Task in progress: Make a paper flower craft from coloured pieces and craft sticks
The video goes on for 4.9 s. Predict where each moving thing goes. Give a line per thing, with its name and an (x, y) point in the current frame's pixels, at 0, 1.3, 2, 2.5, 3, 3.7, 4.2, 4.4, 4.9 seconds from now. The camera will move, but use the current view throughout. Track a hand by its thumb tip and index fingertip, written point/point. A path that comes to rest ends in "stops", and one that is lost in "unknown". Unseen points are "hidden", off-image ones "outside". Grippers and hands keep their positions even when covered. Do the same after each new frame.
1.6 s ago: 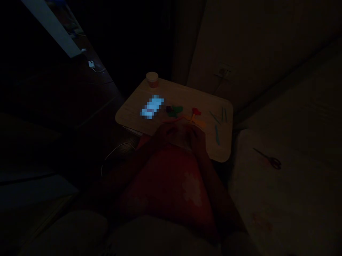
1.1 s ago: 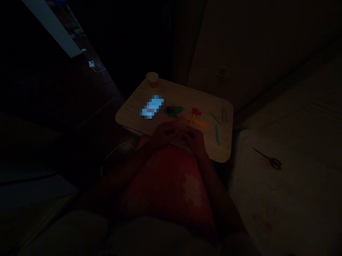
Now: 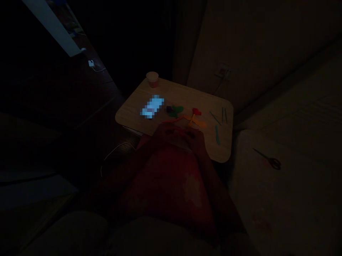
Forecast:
left hand: (182, 134)/(182, 132) (183, 141)/(179, 138) (181, 134)/(179, 133) (182, 139)/(179, 137) (181, 134)/(178, 135) (182, 137)/(178, 132) (180, 133)/(178, 138) (178, 131)/(176, 138) (179, 132)/(177, 141)

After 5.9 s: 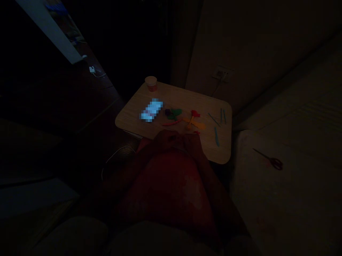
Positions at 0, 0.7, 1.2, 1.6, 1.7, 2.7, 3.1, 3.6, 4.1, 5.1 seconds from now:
left hand: (181, 141)/(179, 141) (178, 137)/(175, 143) (179, 136)/(177, 138) (179, 136)/(176, 136) (180, 137)/(177, 136) (179, 135)/(178, 134) (180, 136)/(178, 134) (180, 138)/(177, 138) stops
right hand: (182, 133)/(182, 146) (179, 139)/(178, 141) (180, 136)/(178, 138) (182, 136)/(180, 136) stops

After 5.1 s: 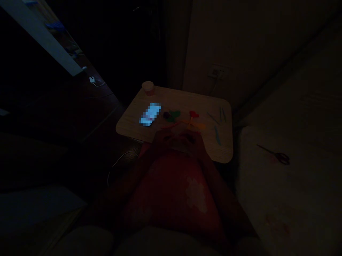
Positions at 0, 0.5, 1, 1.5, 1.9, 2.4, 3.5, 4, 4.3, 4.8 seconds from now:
left hand: (178, 137)/(177, 139) (178, 138)/(177, 140) (177, 138)/(178, 136) (178, 137)/(178, 137) (179, 138)/(177, 141) (177, 138)/(174, 146) (177, 137)/(174, 143) (179, 139)/(175, 143) (179, 138)/(177, 141) (180, 139)/(178, 138)
right hand: (181, 138)/(179, 138) (180, 138)/(179, 138) (184, 135)/(184, 143) (183, 135)/(182, 140) (180, 139)/(179, 140) (181, 138)/(179, 140) (182, 136)/(182, 143) (180, 138)/(180, 142) (180, 138)/(181, 139) (182, 138)/(180, 139)

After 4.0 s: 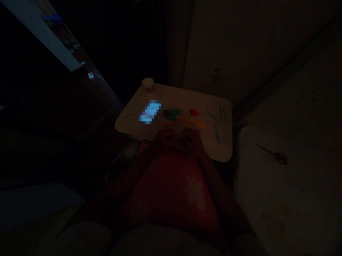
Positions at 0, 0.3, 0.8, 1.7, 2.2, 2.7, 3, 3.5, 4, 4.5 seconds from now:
left hand: (178, 137)/(174, 142) (178, 136)/(176, 140) (180, 137)/(177, 136) (180, 139)/(178, 139) (180, 138)/(177, 138) (179, 137)/(177, 138) (179, 137)/(177, 139) (180, 138)/(177, 137) (177, 134)/(177, 133) (177, 135)/(175, 136)
right hand: (180, 136)/(180, 141) (180, 136)/(180, 137) (181, 136)/(180, 137) (181, 135)/(181, 141) (181, 136)/(180, 136) (180, 137)/(180, 139) (181, 135)/(181, 142) (182, 135)/(181, 138) (183, 135)/(183, 134) (183, 135)/(182, 139)

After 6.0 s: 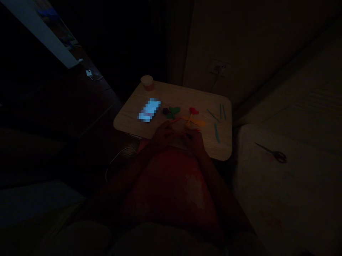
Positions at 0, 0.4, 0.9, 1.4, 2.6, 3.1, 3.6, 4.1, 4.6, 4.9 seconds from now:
left hand: (178, 135)/(176, 137) (179, 136)/(176, 136) (178, 135)/(176, 136) (178, 135)/(175, 138) (176, 133)/(174, 135) (175, 131)/(170, 138) (171, 125)/(173, 124) (175, 133)/(174, 131) (172, 130)/(172, 130) (174, 130)/(173, 133)

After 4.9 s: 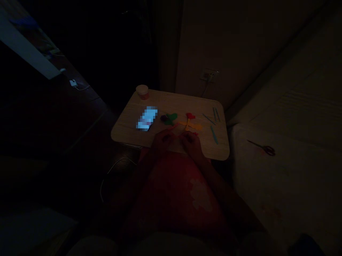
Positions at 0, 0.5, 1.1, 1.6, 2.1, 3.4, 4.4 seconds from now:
left hand: (175, 137)/(174, 139) (179, 142)/(178, 142) (179, 140)/(177, 139) (179, 140)/(177, 139) (178, 140)/(178, 139) (175, 137)/(174, 134) (146, 119)/(149, 109)

